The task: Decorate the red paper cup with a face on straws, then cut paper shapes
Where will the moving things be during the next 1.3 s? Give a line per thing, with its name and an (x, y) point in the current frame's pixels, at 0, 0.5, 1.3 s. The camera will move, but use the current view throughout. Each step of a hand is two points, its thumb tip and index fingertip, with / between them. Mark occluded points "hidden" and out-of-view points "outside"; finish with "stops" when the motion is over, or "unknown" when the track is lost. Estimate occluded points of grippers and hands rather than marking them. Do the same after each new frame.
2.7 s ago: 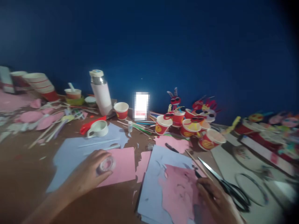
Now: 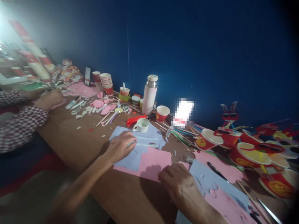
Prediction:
left hand: (134, 142)/(136, 142) (138, 147)/(139, 145) (140, 145)/(140, 144)
right hand: (163, 176)/(162, 182) (146, 152)/(143, 153) (146, 152)/(145, 154)

